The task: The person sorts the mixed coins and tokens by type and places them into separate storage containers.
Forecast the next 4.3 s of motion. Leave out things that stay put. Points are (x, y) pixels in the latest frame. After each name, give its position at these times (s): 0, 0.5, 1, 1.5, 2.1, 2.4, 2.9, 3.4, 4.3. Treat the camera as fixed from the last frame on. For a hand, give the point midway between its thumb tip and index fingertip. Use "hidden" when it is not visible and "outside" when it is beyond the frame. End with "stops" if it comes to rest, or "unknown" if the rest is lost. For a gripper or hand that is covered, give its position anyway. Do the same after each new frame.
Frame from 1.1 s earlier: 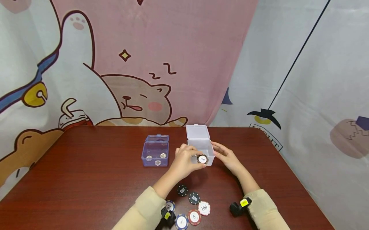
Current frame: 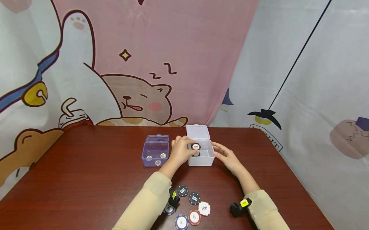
left hand: (201, 147) (201, 147) (200, 145) (199, 148) (201, 160) (199, 165) (197, 175) (193, 185) (190, 193)

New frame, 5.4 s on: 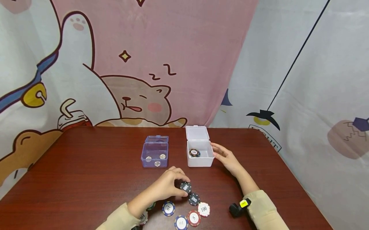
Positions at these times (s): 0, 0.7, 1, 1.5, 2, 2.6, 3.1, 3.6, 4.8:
black 100 poker chip: (186, 187) (193, 172) (193, 162) (194, 150) (196, 148) (195, 149) (194, 152) stops
left hand: (193, 189) (200, 173) (201, 163) (201, 150) (202, 147) (201, 148) (202, 147) (204, 151) (203, 184)

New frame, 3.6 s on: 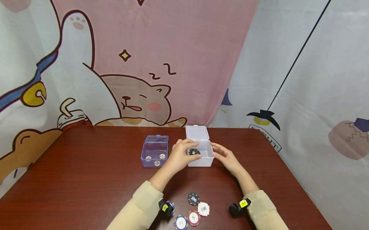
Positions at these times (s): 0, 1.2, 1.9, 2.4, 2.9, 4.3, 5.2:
black 100 poker chip: (194, 199) (194, 199) (194, 199) (194, 199) (194, 200) (195, 194) (195, 165)
left hand: (204, 151) (203, 184) (200, 195) (200, 199) (199, 203) (200, 197) (200, 167)

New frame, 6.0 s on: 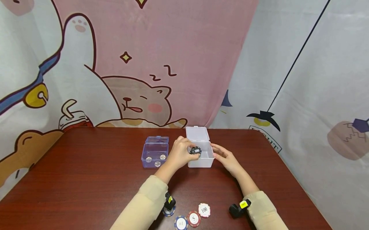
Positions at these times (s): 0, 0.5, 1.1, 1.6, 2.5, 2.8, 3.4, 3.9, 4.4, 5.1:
left hand: (202, 152) (201, 150) (201, 149) (202, 149) (214, 175) (216, 186) (217, 206) (215, 213) (212, 213) (211, 214)

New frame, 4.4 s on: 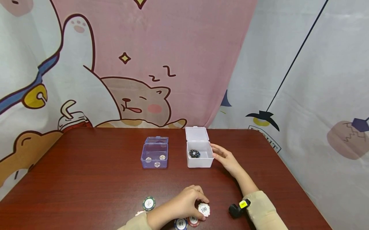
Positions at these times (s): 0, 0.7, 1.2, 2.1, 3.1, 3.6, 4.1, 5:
white 100 poker chip: (204, 210) (204, 210) (204, 210) (204, 190) (198, 159) (195, 150) (194, 148) (196, 156)
left hand: (212, 213) (211, 214) (210, 213) (211, 193) (205, 161) (201, 150) stops

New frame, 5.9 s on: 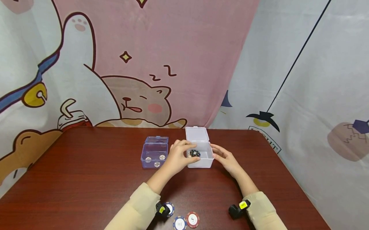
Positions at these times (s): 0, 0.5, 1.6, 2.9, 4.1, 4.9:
left hand: (203, 153) (198, 163) (175, 187) (157, 204) stops

